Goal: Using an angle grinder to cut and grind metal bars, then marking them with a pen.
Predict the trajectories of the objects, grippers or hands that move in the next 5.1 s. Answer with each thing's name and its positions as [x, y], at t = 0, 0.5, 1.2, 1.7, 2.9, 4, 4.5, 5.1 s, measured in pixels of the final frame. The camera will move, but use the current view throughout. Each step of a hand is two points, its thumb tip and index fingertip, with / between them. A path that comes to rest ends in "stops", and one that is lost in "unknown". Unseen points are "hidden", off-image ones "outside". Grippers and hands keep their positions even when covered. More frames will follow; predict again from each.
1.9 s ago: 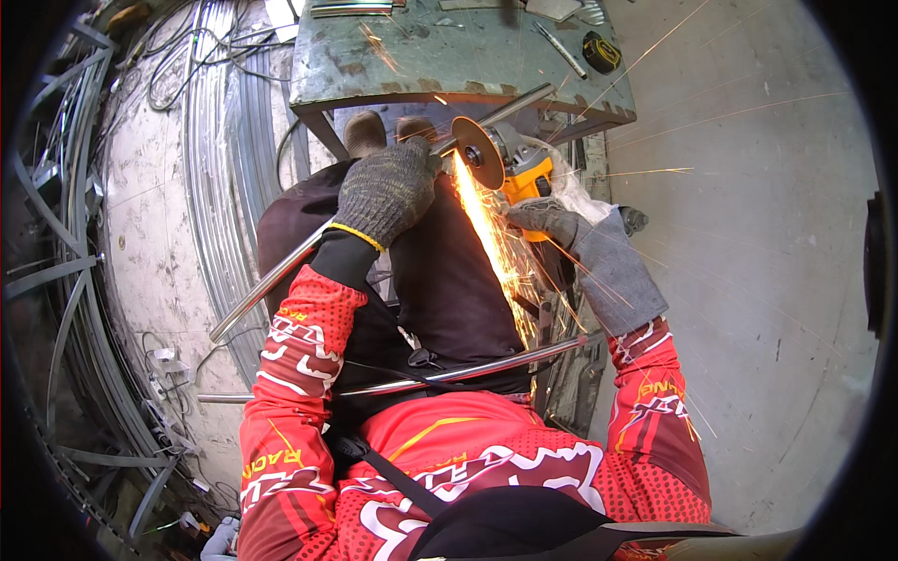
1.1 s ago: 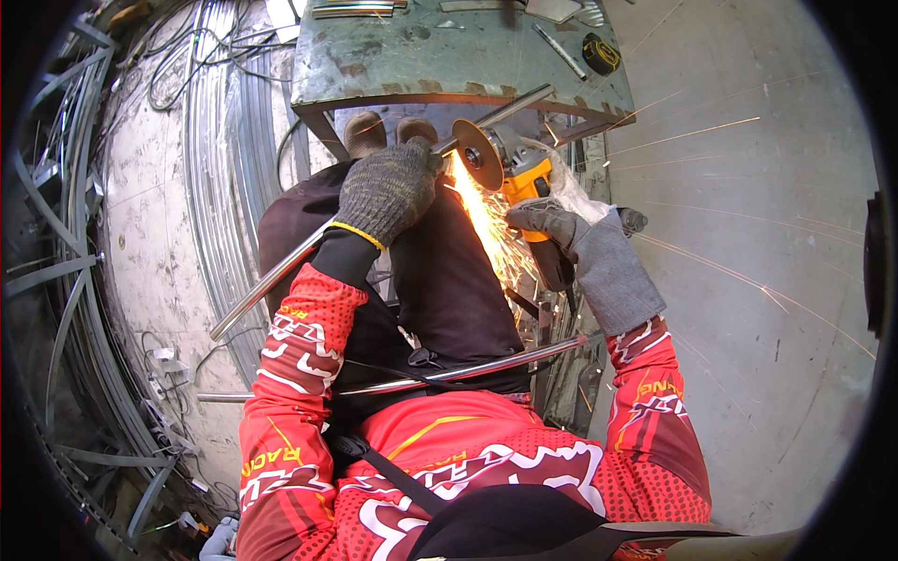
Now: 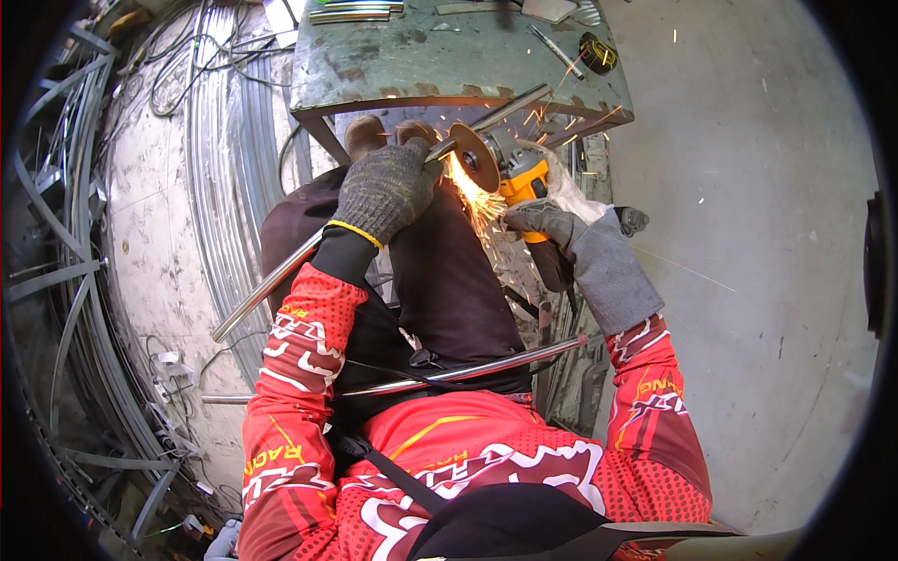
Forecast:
orange angle grinder: [523, 182] [521, 181] [520, 169] [525, 159] [527, 191] [521, 176] [521, 184] [547, 185]
shiny steel tube: [368, 198] [365, 198] [368, 199] [370, 200] [369, 199] [367, 198] [366, 197] [343, 214]
left hand: [437, 166]/[418, 157] [437, 161]/[428, 133] [439, 166]/[420, 154] [446, 170]/[423, 156] [440, 174]/[422, 159] [439, 171]/[421, 159] [439, 169]/[422, 159] [451, 170]/[431, 159]
right hand: [512, 214]/[519, 144] [513, 215]/[520, 140] [507, 204]/[518, 127] [508, 190]/[527, 121] [513, 228]/[522, 156] [504, 214]/[521, 139] [501, 210]/[515, 144] [530, 220]/[549, 154]

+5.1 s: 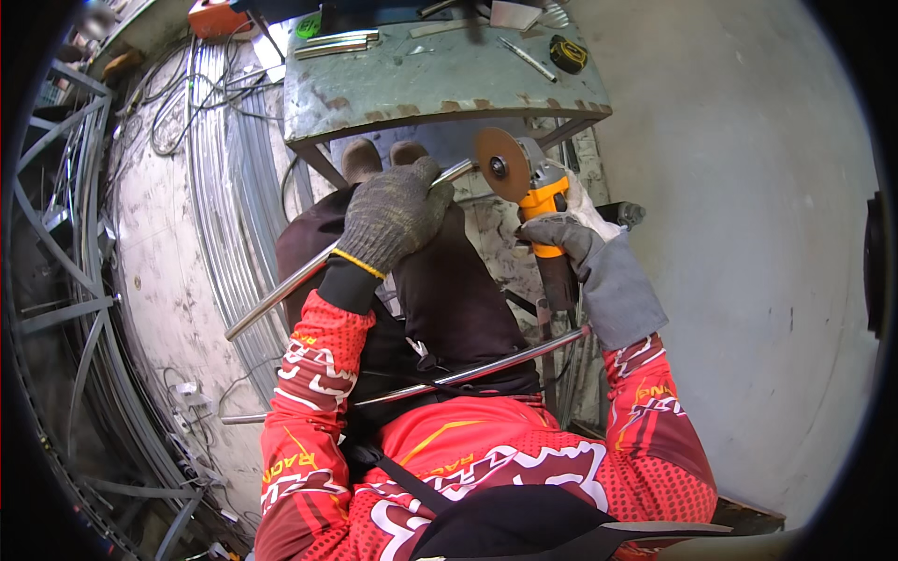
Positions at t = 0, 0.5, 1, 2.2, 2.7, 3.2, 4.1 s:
left hand: [444, 190]/[425, 181] [409, 193]/[415, 163] [442, 183]/[439, 170] [454, 180]/[439, 177] [460, 200]/[445, 190] [450, 184]/[434, 178] [444, 181]/[434, 163]

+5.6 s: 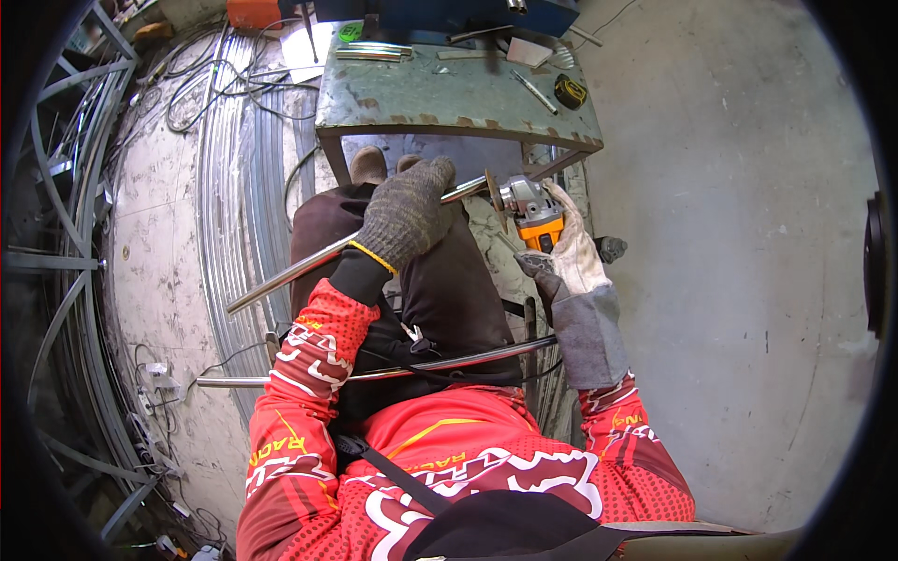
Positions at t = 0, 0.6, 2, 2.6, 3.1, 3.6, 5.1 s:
left hand: [451, 210]/[441, 187] [454, 201]/[437, 190] [446, 195]/[438, 182] [447, 188]/[439, 179] [445, 185]/[438, 173] [443, 181]/[433, 165] [455, 192]/[442, 184]
right hand: [514, 260]/[543, 184] [513, 256]/[542, 183] [550, 198]/[534, 187] [520, 228]/[540, 181] [505, 232]/[534, 184] [555, 186]/[528, 189] [554, 189]/[537, 178]

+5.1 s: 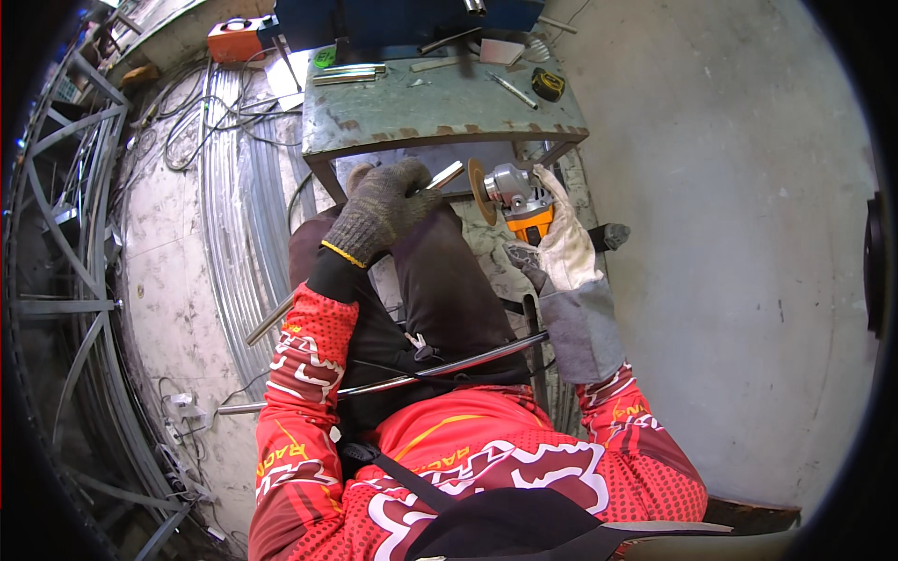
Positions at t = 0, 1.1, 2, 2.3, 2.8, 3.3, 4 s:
left hand: [436, 198]/[424, 192] [440, 199]/[424, 198] [431, 203]/[420, 210] [432, 207]/[422, 210] [440, 207]/[425, 198] [448, 216]/[434, 201] [451, 221]/[443, 204]
right hand: [537, 179]/[521, 172] [550, 172]/[519, 178] [512, 251]/[529, 176] [505, 258]/[518, 188] [509, 261]/[521, 193] [513, 259]/[526, 191] [517, 261]/[526, 195]

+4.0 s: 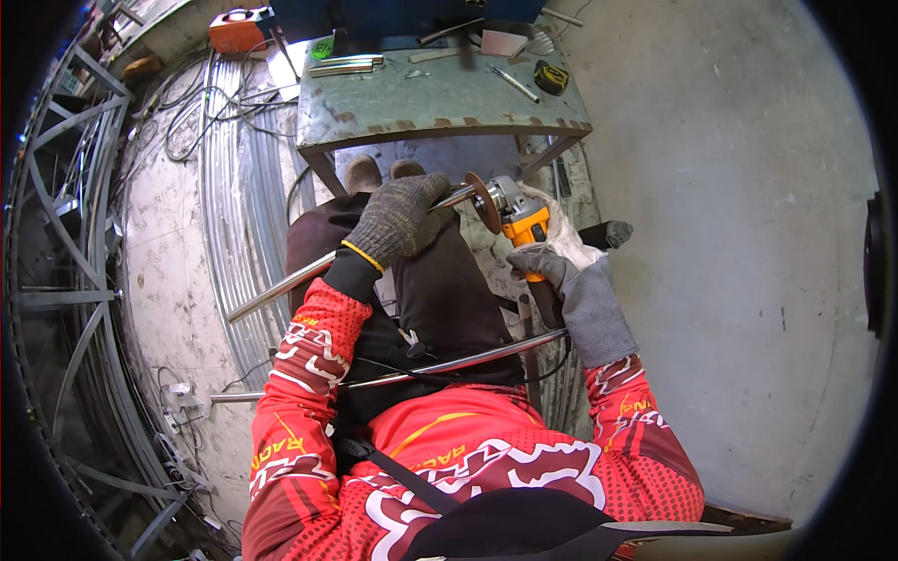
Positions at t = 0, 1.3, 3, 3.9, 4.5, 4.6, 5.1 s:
orange angle grinder: [522, 222] [521, 220] [582, 232] [579, 233] [582, 229] [582, 225] [544, 220]
shiny steel tube: [351, 247] hidden [127, 145] [334, 240] [358, 253] [363, 242] [367, 244]
right hand: [515, 256]/[525, 189] [512, 257]/[524, 188] [566, 251]/[597, 207] [565, 259]/[591, 214] [566, 249]/[593, 203] [566, 246]/[594, 197] [532, 247]/[557, 184]

